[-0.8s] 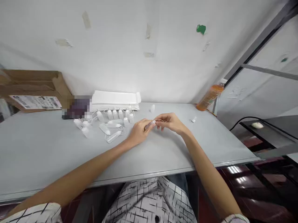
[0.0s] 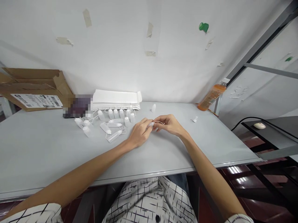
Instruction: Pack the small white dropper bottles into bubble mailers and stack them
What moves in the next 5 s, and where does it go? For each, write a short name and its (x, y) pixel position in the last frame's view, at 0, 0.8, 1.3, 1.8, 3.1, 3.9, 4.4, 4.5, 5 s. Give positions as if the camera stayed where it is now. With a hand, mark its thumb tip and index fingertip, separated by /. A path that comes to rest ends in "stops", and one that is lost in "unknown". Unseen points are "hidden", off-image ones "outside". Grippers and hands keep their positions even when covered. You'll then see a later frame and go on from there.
white dropper cap with tether: (153, 124) (154, 121) (154, 121) (155, 118) (157, 119) stops
left hand: (151, 126)/(155, 127) (151, 125)/(156, 117) (153, 121)/(157, 122) (152, 123)/(157, 117) (153, 118)/(156, 121) (153, 122)/(156, 118) stops
right hand: (153, 125)/(151, 125) (154, 121)/(156, 122) (155, 122)/(156, 120) (155, 121)/(156, 115) (158, 120)/(155, 118) (157, 120)/(155, 120) stops

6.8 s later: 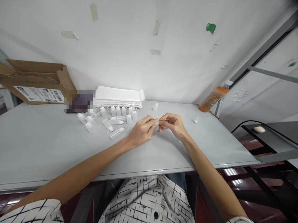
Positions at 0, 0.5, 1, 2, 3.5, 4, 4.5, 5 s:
white dropper cap with tether: (159, 121) (169, 120) (176, 119) (156, 121) stops
left hand: (155, 125)/(162, 121) (154, 121)/(155, 117) (154, 123)/(156, 118) (154, 121)/(154, 123) stops
right hand: (159, 123)/(161, 123) (163, 115)/(161, 114) (181, 118)/(177, 115) (157, 122)/(155, 121) (156, 123)/(155, 124) (156, 125)/(155, 123) stops

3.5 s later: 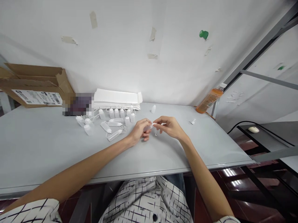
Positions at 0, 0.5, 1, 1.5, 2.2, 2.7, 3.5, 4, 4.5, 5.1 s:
left hand: (152, 124)/(151, 125) (152, 124)/(151, 125) (152, 124)/(151, 125) (152, 124)/(151, 125) (152, 125)/(151, 125) (154, 126)/(154, 126) (154, 126)/(153, 126) (154, 126)/(153, 127) (154, 125)/(152, 125) (156, 123)/(157, 126)
right hand: (153, 125)/(153, 126) (153, 127)/(153, 125) (155, 127)/(153, 125) (155, 127)/(153, 125) (154, 126)/(153, 127) (152, 121)/(161, 132) (153, 124)/(158, 129) (153, 126)/(157, 131) (152, 125)/(156, 131) (154, 122)/(160, 130)

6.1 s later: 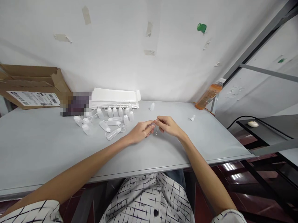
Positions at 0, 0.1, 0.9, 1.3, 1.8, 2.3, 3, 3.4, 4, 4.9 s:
small white dropper bottle: (151, 128) (151, 129) (151, 127) (150, 127) (149, 120) (140, 108) (138, 110) (139, 110) (141, 111) (143, 116)
white dropper cap with tether: (156, 125) (156, 125) (156, 123) (155, 123) (153, 117) (141, 102) (139, 105) (141, 105) (142, 106) (145, 111)
left hand: (155, 126)/(153, 132) (155, 125)/(153, 132) (157, 126)/(154, 131) (154, 126)/(155, 127) (152, 119)/(153, 118) (145, 108)/(146, 104) (143, 109)/(144, 104) (143, 109)/(145, 104) (145, 111)/(147, 105) (148, 117)/(151, 109)
right hand: (153, 121)/(160, 128) (153, 121)/(161, 128) (154, 120)/(162, 127) (154, 117)/(162, 127) (152, 114)/(158, 122) (152, 104)/(150, 109) (148, 114)/(149, 112) (150, 115)/(149, 115) (150, 114)/(152, 113) (154, 122)/(152, 118)

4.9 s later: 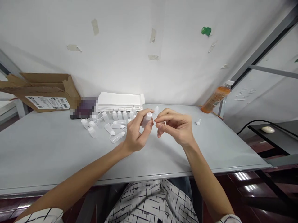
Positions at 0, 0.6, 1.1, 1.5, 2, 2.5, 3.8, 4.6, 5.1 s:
small white dropper bottle: (147, 120) (148, 124) (150, 122) (153, 121) (139, 142) (138, 140) hidden (138, 115) (138, 115)
small white dropper bottle: (156, 110) (156, 110) (156, 110) (156, 110) (156, 110) (156, 110) (156, 110) (151, 124) (150, 126)
white dropper cap with tether: (149, 115) (151, 119) (153, 116) (158, 114) (148, 125) (140, 134) hidden hidden hidden
left hand: (152, 121)/(155, 113) (154, 126)/(157, 116) (155, 124)/(158, 110) (159, 124)/(157, 110) (150, 115)/(148, 122) (130, 98)/(130, 109) (136, 104)/(133, 116) (155, 126)/(155, 124) (153, 127)/(154, 126)
right hand: (158, 127)/(156, 123) (160, 128)/(156, 126) (155, 124)/(154, 116) (157, 115)/(158, 116) (151, 119)/(159, 127) (137, 140)/(142, 139) (157, 106)/(159, 102) (155, 117)/(155, 119) (174, 130)/(174, 126)

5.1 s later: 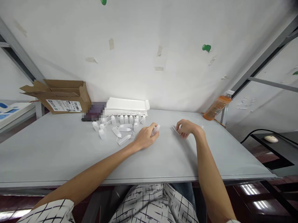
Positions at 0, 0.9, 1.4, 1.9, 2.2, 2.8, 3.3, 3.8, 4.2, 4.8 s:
white dropper cap with tether: (178, 132) (159, 126) (158, 126) (158, 128) (157, 127) (158, 126) (157, 125) (157, 124) (157, 125) (163, 132)
small white nozzle tip: (201, 129) (201, 129) (201, 129) (201, 129) (201, 129) (201, 129) (200, 129) (177, 123) (175, 125) (168, 123)
left hand: (158, 132)/(158, 131) (159, 129)/(157, 131) (158, 129)/(157, 132) (157, 131)/(158, 131) (156, 129)/(158, 127) (157, 124)/(158, 127) (157, 124)/(158, 126) (157, 124)/(158, 126) (157, 125)/(157, 127) (162, 134)/(162, 133)
right hand: (177, 135)/(178, 131) (159, 124)/(158, 126) (159, 130)/(155, 127) (157, 131)/(156, 129) (157, 130)/(155, 129) (178, 115)/(177, 117) (198, 129)/(198, 127) (177, 125)/(178, 123) (174, 125)/(178, 124) (168, 122)/(168, 121)

